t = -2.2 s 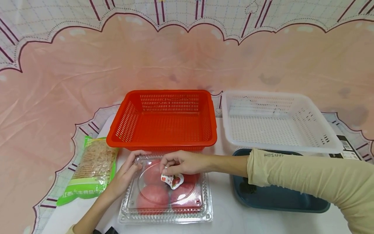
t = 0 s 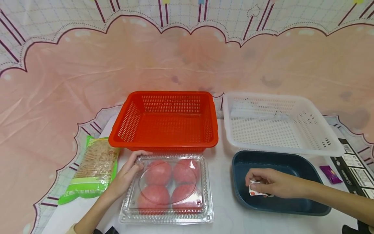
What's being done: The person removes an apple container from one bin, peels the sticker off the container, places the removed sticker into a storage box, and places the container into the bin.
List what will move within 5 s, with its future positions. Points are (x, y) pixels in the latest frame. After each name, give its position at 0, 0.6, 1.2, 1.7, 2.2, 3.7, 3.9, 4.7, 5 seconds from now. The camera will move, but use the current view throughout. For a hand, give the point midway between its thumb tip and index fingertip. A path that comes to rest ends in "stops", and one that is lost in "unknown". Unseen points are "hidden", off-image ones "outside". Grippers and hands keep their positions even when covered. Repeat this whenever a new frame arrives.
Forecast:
white fruit label sticker: (259, 190) (266, 188) (257, 184) (256, 184) (255, 185) (255, 184) (256, 185) (257, 183) (257, 182)
right hand: (245, 187) (257, 182) (247, 181) (245, 184) (247, 183) (246, 183) (246, 184) (252, 186) (254, 186)

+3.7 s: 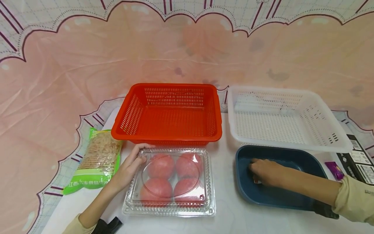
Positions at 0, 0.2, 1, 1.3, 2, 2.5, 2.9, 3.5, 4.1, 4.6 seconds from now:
left hand: (145, 152) (145, 152) (145, 152) (145, 152) (145, 152) (145, 152) (145, 152) (145, 153) (135, 168) (127, 182)
right hand: (249, 178) (249, 179) (255, 181) (257, 181) (264, 183) (271, 183) (262, 174) (213, 169) (201, 180) (201, 185)

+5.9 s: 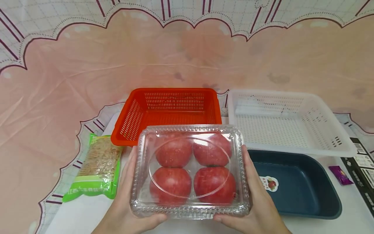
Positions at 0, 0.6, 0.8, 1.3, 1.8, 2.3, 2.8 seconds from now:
left hand: (150, 175) (152, 177) (150, 177) (157, 187) (160, 194) (159, 194) unknown
right hand: (224, 179) (221, 178) (220, 177) (211, 187) (209, 192) (209, 197) unknown

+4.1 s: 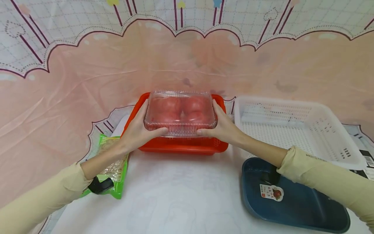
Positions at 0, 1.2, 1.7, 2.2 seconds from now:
clear plastic container of apples: (181, 113) (179, 120) stops
left hand: (157, 111) (158, 121) (162, 121) unknown
right hand: (200, 114) (192, 123) (190, 125) unknown

